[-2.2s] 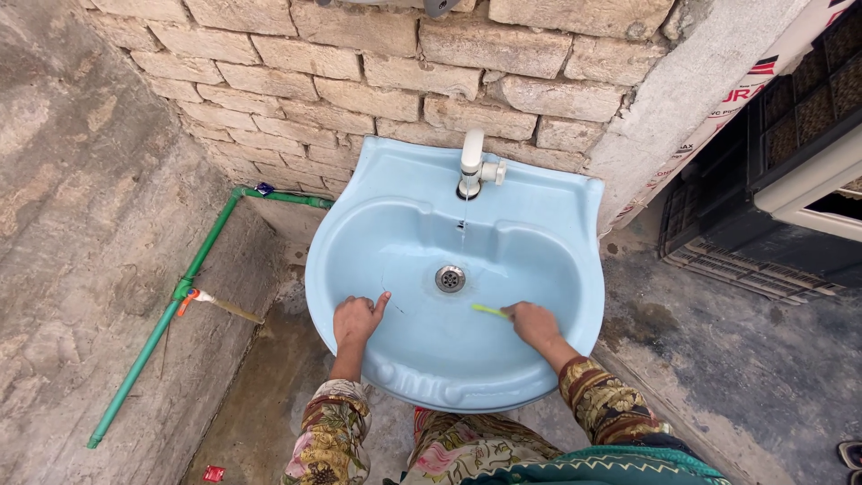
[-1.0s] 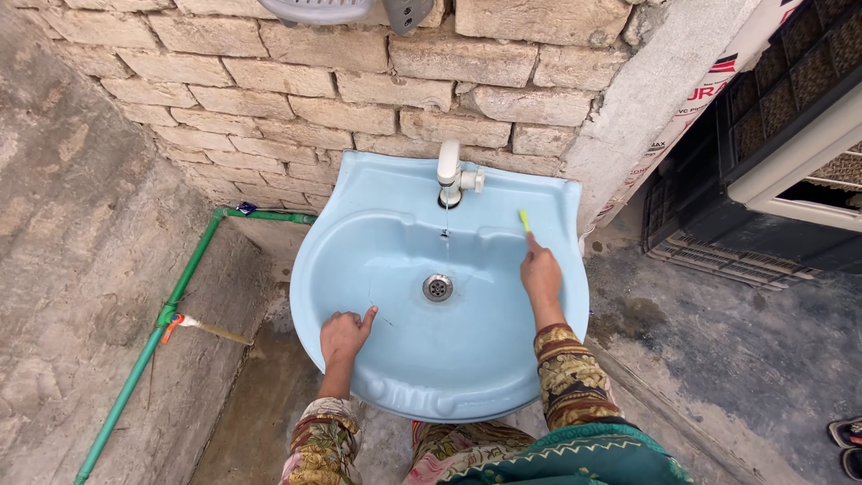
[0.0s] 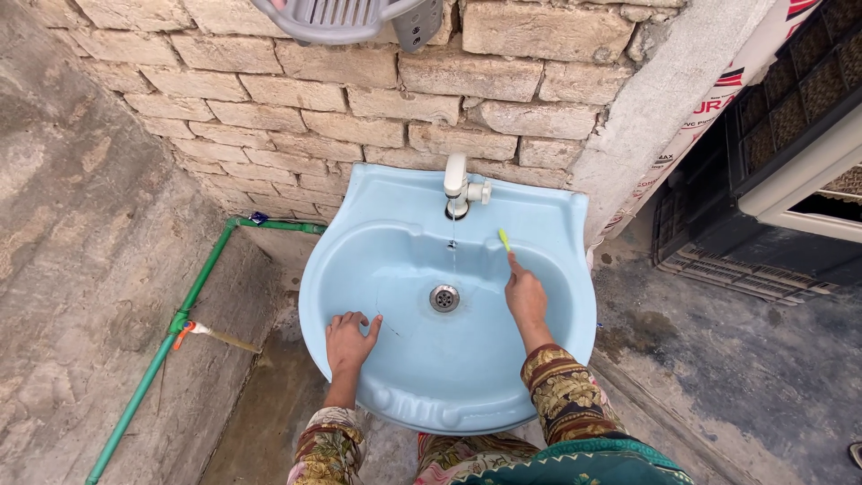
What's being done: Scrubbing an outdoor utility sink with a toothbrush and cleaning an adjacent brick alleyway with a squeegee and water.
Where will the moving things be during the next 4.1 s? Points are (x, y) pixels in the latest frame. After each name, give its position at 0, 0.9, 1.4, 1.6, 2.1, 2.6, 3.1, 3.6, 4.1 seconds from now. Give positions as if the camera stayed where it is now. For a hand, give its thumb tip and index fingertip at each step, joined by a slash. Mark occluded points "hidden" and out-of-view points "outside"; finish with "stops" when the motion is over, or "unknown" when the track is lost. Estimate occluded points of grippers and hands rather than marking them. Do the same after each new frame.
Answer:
lime green toothbrush: (509, 249) (487, 259) (482, 272) (483, 261) (476, 248) (427, 243) (431, 245) (440, 263) (417, 272)
right hand: (514, 272)/(511, 254) (494, 281)/(489, 260) (488, 298)/(484, 276) (489, 285)/(485, 264) (483, 271)/(478, 252) (433, 262)/(428, 246) (443, 263)/(435, 247) (457, 274)/(437, 261) (436, 280)/(418, 267)

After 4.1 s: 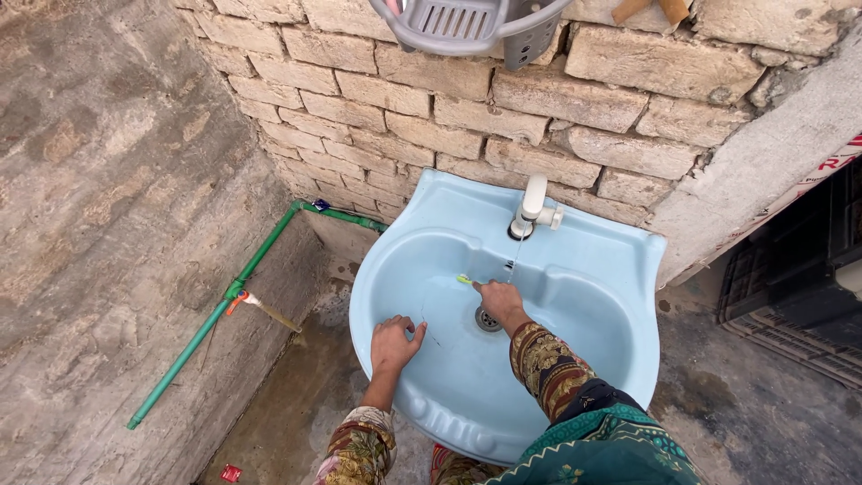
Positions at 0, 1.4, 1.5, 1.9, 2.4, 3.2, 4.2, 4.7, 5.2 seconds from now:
lime green toothbrush: (471, 283) (451, 262) (457, 273) (485, 248) (589, 268) (607, 365) (545, 419) (559, 417) (569, 418)
left hand: (424, 325)/(410, 334) (424, 327)/(411, 336) (423, 326)/(411, 335) (424, 325)/(410, 335) (421, 324)/(407, 333) (434, 355)/(427, 347) outside outside outside
right hand: (490, 295)/(473, 278) (476, 277)/(453, 266) (477, 280)/(456, 270) (497, 273)/(487, 253) (594, 292)/(588, 276) (617, 382)/(602, 364) (556, 420)/(542, 401) (555, 408)/(539, 395) (558, 408)/(541, 395)

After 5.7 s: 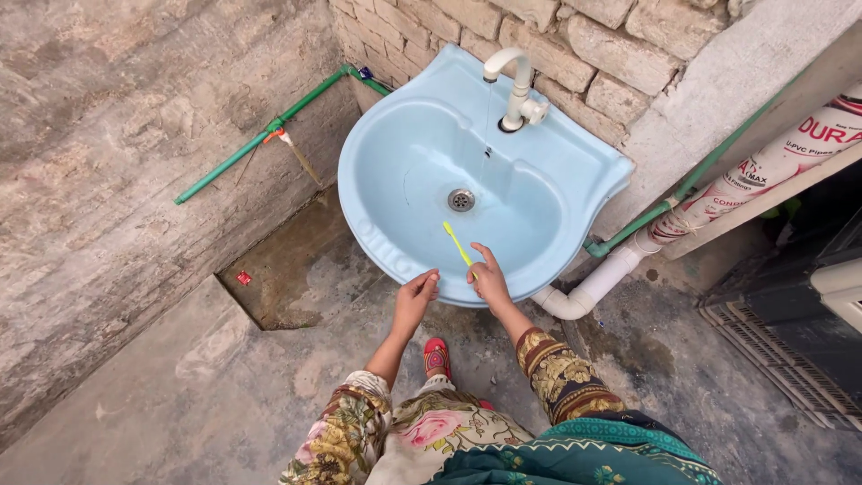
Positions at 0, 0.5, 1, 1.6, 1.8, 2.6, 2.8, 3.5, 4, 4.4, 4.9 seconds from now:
lime green toothbrush: (461, 251) (466, 195) (469, 111) (469, 103) (458, 91) stops
white plastic tap knob: (536, 112) (536, 112) (536, 112) (536, 112) (536, 112) (522, 111) (511, 102) (521, 97) stops
left hand: (434, 279)/(438, 273) (462, 212)/(469, 209) (461, 137)/(462, 118) (490, 124)/(484, 109) (478, 124)/(481, 115) (408, 180)/(414, 178) (418, 158)/(428, 158) (441, 115)/(459, 111) (426, 132)/(450, 129) (357, 191)/(382, 188) (299, 278)/(321, 273)
right hand: (471, 266)/(468, 245) (470, 233)/(479, 198) (516, 214)/(522, 209) (505, 208)/(510, 204) (510, 184)/(509, 186) (522, 101)/(520, 109) (496, 101)/(502, 93) (467, 125)/(459, 123) (453, 140)/(450, 141) (391, 192)/(387, 195) (335, 281)/(331, 283)

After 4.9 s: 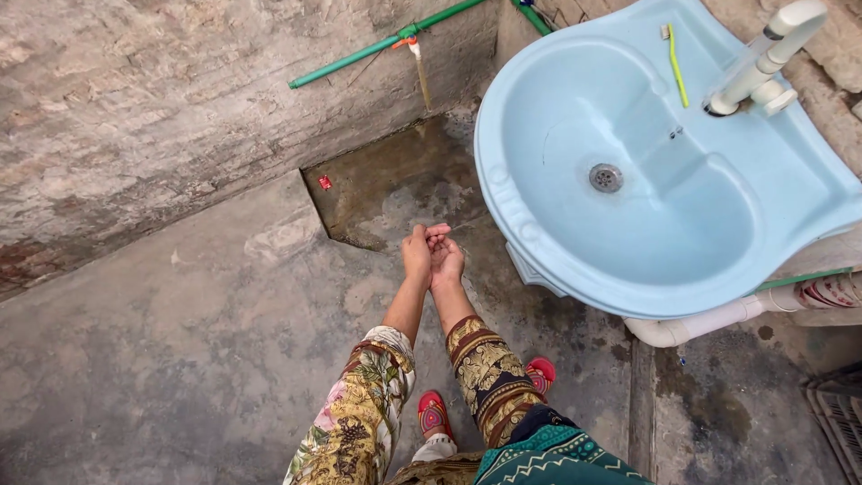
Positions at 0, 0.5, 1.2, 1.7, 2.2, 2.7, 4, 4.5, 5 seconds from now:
left hand: (420, 225)/(443, 226) (446, 226)/(458, 228) (459, 194)/(468, 188) (668, 78)/(698, 86) (682, 70)/(713, 74) (473, 151)/(502, 152) (460, 139)/(473, 138) (692, 74)/(716, 78) (714, 85)/(739, 89)
right hand: (446, 236)/(441, 237) (480, 243)/(477, 232) (714, 113)/(701, 102) (690, 106)/(682, 99) (707, 89)/(703, 91) (501, 162)/(497, 164) (539, 129)/(524, 123) (737, 87)/(728, 86) (728, 112)/(720, 102)

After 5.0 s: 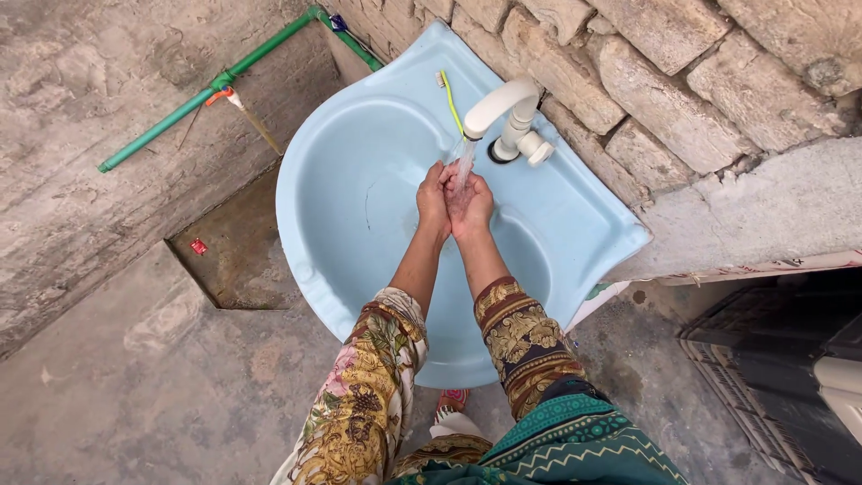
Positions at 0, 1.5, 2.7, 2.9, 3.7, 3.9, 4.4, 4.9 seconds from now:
left hand: (437, 162)/(463, 159) (306, 301)/(330, 295) outside outside/(146, 469) (215, 409)/(231, 381) (262, 281)/(292, 260) (402, 130)/(434, 129) (281, 228)/(316, 222)
right hand: (471, 173)/(461, 166) (362, 305)/(364, 291) (425, 218)/(416, 206) (417, 162)/(411, 150) (412, 149)/(414, 156) (415, 147)/(413, 153) (441, 138)/(428, 131) (333, 213)/(329, 221)

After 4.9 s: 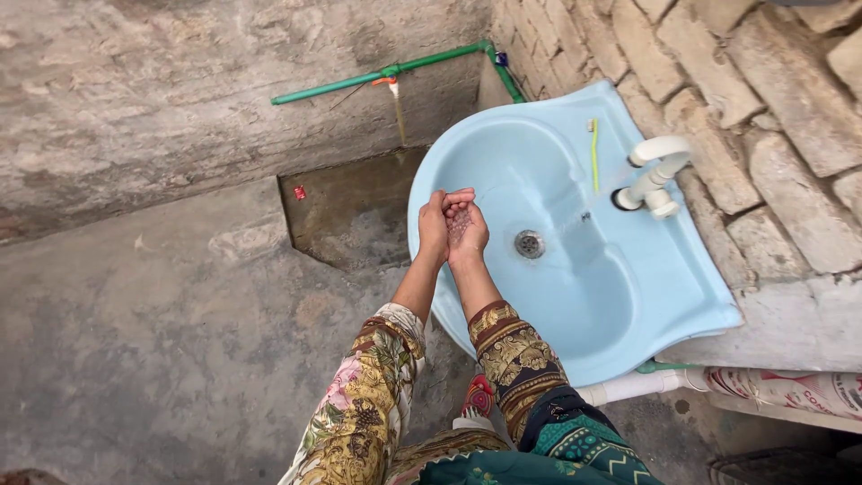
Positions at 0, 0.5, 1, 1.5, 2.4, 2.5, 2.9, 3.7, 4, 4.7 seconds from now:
left hand: (440, 191)/(468, 198) (299, 261)/(324, 263) (386, 259)/(406, 260) (314, 279)/(329, 272) (383, 243)/(388, 233) (409, 244)/(405, 231) (417, 291)/(403, 243) (410, 284)/(399, 262) (407, 284)/(399, 261) (398, 281)/(398, 258)
right hand: (470, 200)/(465, 205) (365, 267)/(362, 264) (432, 271)/(440, 264) (333, 275)/(331, 267) (574, 170)/(571, 162) (562, 185)/(553, 177) (550, 203)/(540, 197) (566, 186)/(560, 169) (539, 192)/(534, 184) (564, 182)/(564, 168)

